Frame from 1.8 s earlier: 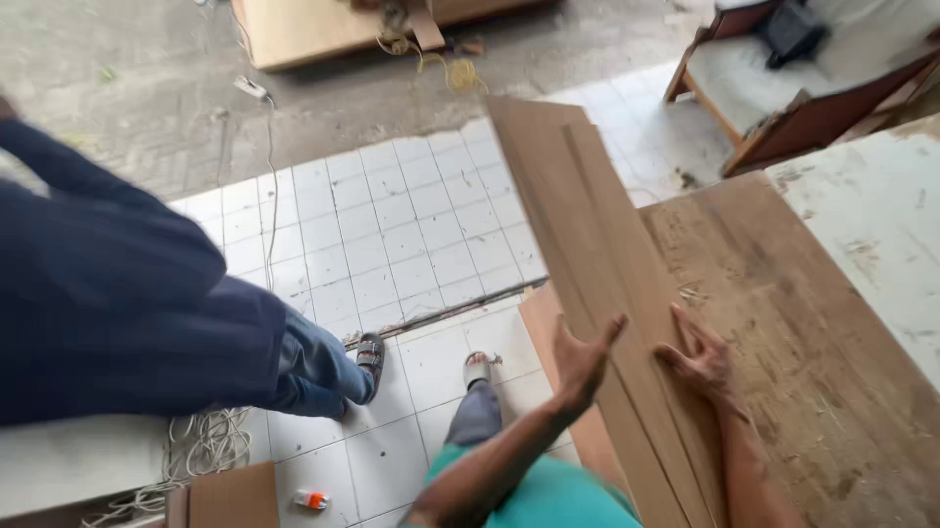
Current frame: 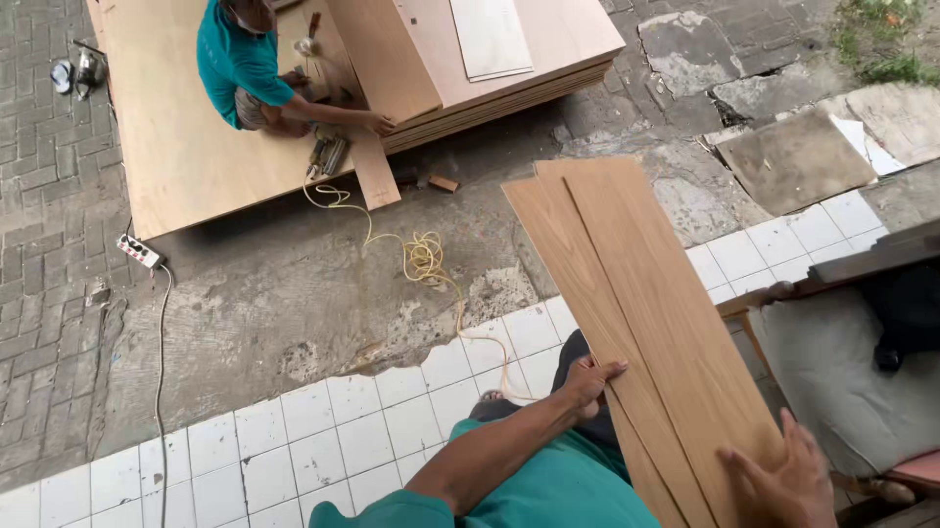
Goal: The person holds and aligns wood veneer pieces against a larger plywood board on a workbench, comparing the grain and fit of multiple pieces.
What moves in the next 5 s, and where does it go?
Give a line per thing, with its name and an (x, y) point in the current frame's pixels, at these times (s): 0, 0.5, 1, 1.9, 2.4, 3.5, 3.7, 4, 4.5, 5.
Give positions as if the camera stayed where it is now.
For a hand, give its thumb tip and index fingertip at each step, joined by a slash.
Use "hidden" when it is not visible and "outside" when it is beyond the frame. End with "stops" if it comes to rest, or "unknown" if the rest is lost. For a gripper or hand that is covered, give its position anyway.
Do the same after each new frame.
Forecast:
bundle of oak veneer panels: (646, 337) (678, 152) (699, 14) outside (554, 33) stops
reddish plywood panel with edge strip: hidden hidden hidden (359, 98) (359, 98) (392, 59) (394, 60) (398, 61) (416, 67) (416, 68)
left hand: (634, 365)/(625, 366) (640, 188)/(623, 201) (639, 76)/(632, 77) unknown

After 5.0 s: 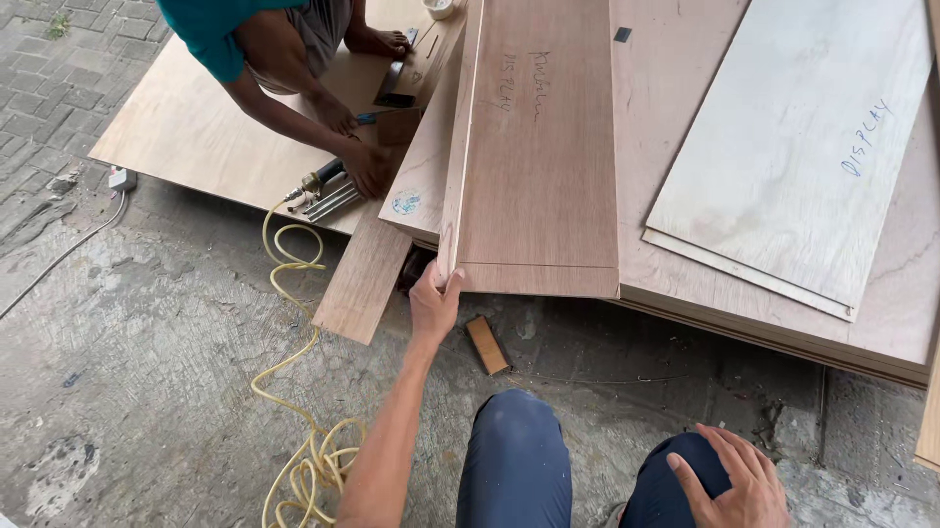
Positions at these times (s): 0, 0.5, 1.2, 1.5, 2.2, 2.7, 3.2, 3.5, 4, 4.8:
reddish plywood panel with edge strip: (536, 129) (493, 149) (498, 117) (503, 113) (514, 121) (529, 136) (530, 165) (595, 172) (626, 164) (629, 166)
oak veneer panel with pale back: (372, 38) (372, 38) (615, 149) (629, 153) (689, 178) (741, 179) (796, 205) (806, 216) (880, 244) (819, 235)
left hand: (461, 279)/(453, 285) (463, 286)/(451, 269) (473, 288)/(467, 290) (470, 288)/(464, 291) (458, 293)/(440, 273) (425, 308)/(397, 282) (473, 326)/(438, 304) (562, 344)/(574, 348) (586, 354)/(606, 372) (566, 343)/(587, 345)
right hand: (670, 462)/(695, 429) (730, 326)/(750, 304) (656, 315)/(662, 307) (669, 319)/(689, 297) (778, 376)/(798, 343) (804, 366)/(829, 387) (896, 383)/(916, 380) (917, 400)/(939, 402) outside (836, 405)/(868, 395)

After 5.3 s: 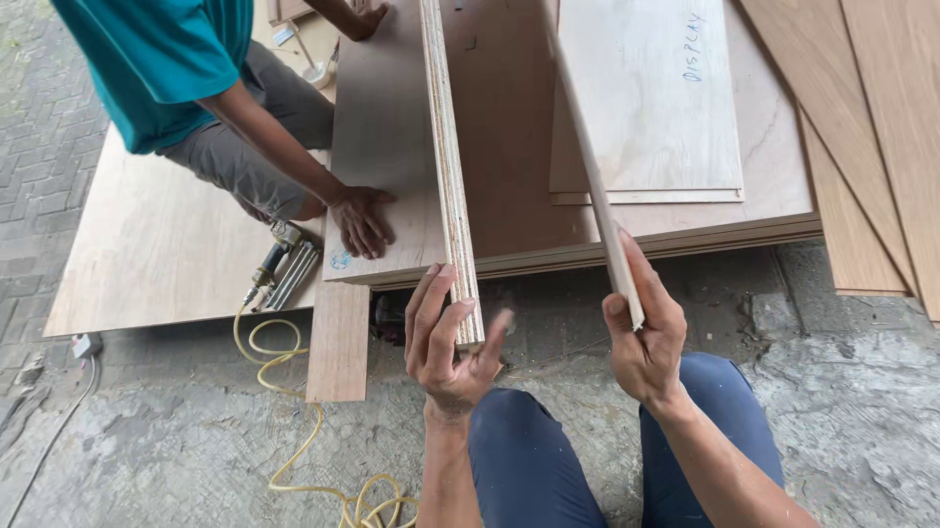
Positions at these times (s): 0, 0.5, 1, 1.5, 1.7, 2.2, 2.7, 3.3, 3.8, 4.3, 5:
reddish plywood panel with edge strip: (445, 147) (431, 153) (438, 144) (451, 142) (455, 137) (463, 127) (506, 146) (447, 148) (583, 92) (588, 151) hidden
oak veneer panel with pale back: (587, 154) (596, 154) (583, 153) (524, 149) (523, 143) (604, 130) (645, 98) (577, 149) (516, 158) (520, 166) (524, 186)
left hand: (500, 318)/(477, 310) (469, 322)/(459, 300) (486, 322)/(447, 286) (542, 327)/(483, 273) (546, 320)/(504, 292) (533, 312)/(494, 264) (610, 345)/(590, 291) (619, 409)/(626, 371) (457, 319)/(429, 310) (469, 320)/(438, 313) (441, 329)/(432, 320)
right hand: (617, 304)/(623, 249) (600, 308)/(618, 270) (586, 310)/(581, 311) (540, 325)/(546, 289) (542, 325)/(549, 288) (631, 302)/(639, 286) (683, 269)/(687, 250) (566, 337)/(530, 328) (506, 349)/(494, 338) (595, 325)/(620, 298) (610, 328)/(624, 305)

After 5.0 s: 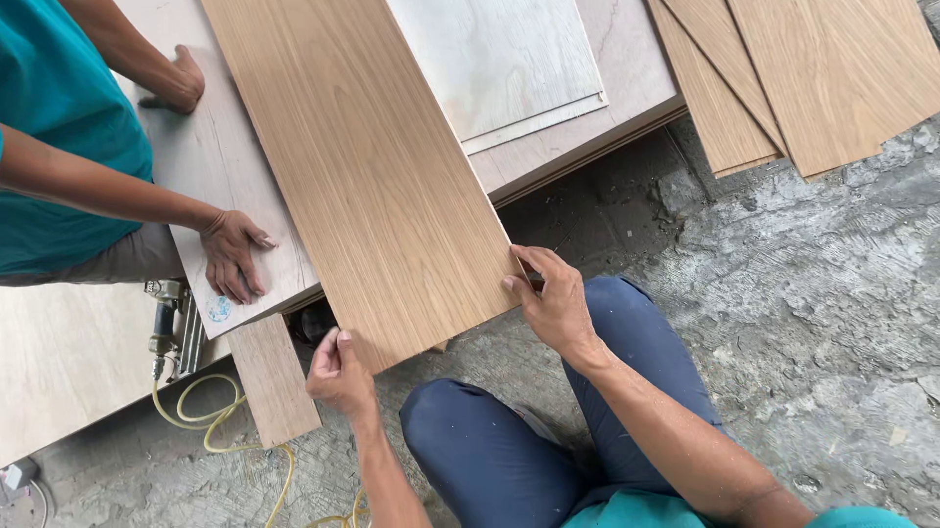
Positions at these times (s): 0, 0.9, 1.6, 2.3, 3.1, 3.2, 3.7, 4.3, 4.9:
reddish plywood panel with edge strip: hidden hidden hidden hidden hidden hidden (369, 135) (328, 148) (344, 128)
oak veneer panel with pale back: (367, 161) (372, 190) (381, 204) (377, 201) (377, 167) (366, 166) (340, 173) (307, 172) (319, 171)
left hand: (349, 342)/(337, 336) (352, 340)/(339, 343) (361, 363)/(351, 353) (381, 380)/(352, 358) (367, 360)/(348, 360) (364, 361)/(347, 360) (365, 366)/(357, 358) (363, 362)/(363, 351) (368, 366)/(364, 350)
right hand: (508, 286)/(515, 257) (514, 284)/(517, 268) (521, 276)/(528, 257) (522, 277)/(527, 263) (515, 280)/(510, 248) (513, 280)/(507, 249) (446, 304)/(432, 263) (410, 350)/(376, 289) (423, 332)/(403, 287)

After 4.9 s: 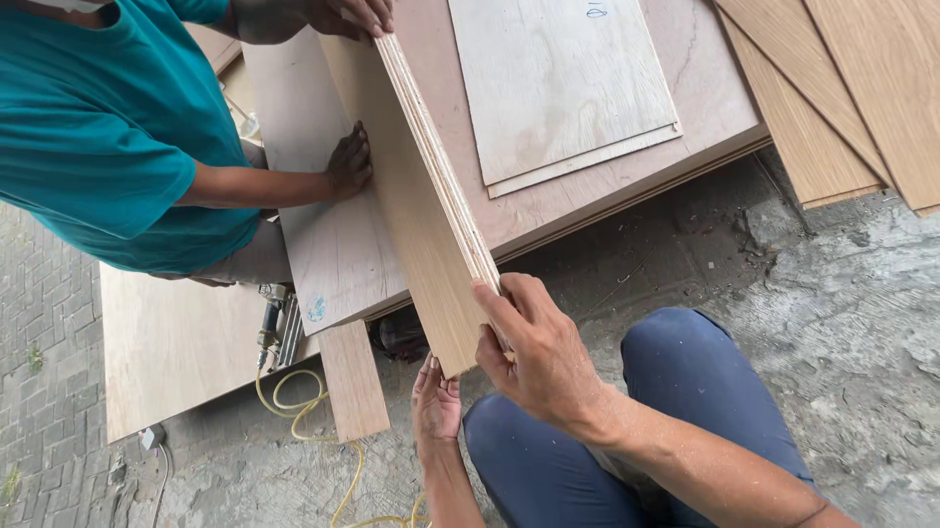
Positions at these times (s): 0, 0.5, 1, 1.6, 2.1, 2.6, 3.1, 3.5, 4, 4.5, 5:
reddish plywood panel with edge strip: (435, 161) (429, 157) (378, 139) (330, 169) (323, 179) (428, 128) (430, 95) (433, 120) (419, 152) (477, 170) (364, 216)
oak veneer panel with pale back: (411, 198) (406, 198) (371, 185) (321, 191) (307, 203) (394, 183) (387, 153) (375, 160) (353, 162) (373, 169) (346, 285)
left hand: (438, 376)/(435, 362) (442, 375)/(441, 361) (444, 373)/(445, 358) (430, 382)/(436, 393) (427, 404)/(435, 421) (470, 386)/(440, 355) (462, 351)/(402, 320) (442, 338)/(394, 319) (397, 351)/(369, 328) (422, 366)/(391, 327) (501, 392)/(504, 369)
right hand: (490, 341)/(476, 299) (482, 354)/(469, 304) (425, 389)/(407, 328) (360, 422)/(347, 359) (348, 430)/(329, 369) (499, 352)/(497, 273) (493, 301)/(497, 240) (493, 281)/(497, 234) (519, 289)/(524, 242) (585, 252)/(601, 207) (430, 389)/(416, 372)

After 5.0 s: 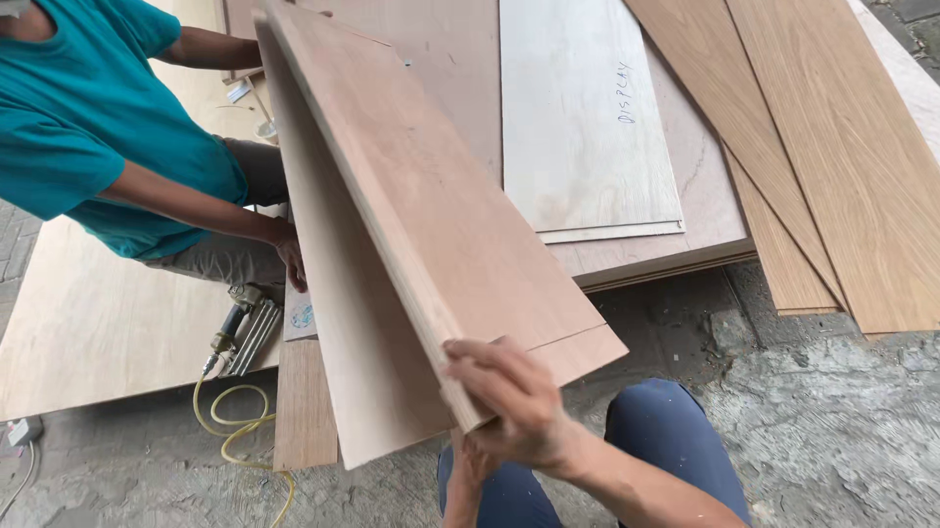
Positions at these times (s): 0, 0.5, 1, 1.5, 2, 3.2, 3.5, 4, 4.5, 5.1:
reddish plywood panel with edge strip: (441, 220) (421, 208) (445, 273) (448, 279) (453, 274) (429, 254) (436, 251) (425, 234) (434, 270) (440, 270)
oak veneer panel with pale back: (352, 293) (349, 336) (351, 333) (357, 337) (357, 334) (341, 302) (343, 301) (333, 292) (339, 321) (339, 321)
left hand: (480, 433)/(489, 409) (413, 428)/(414, 391) (394, 436)/(425, 424) (432, 430)/(429, 432) (435, 431)/(430, 434) (445, 422)/(418, 396) (463, 421)/(417, 402) (454, 422)/(416, 399) (481, 452)/(451, 446) (478, 452)/(456, 447)
right hand: (458, 396)/(456, 372) (411, 440)/(383, 401) (463, 436)/(460, 389) (441, 438)/(430, 409) (461, 467)/(450, 451) (503, 445)/(486, 407) (506, 449)/(487, 410) (484, 437)/(464, 403) (433, 382)/(426, 399) (449, 383)/(439, 396)

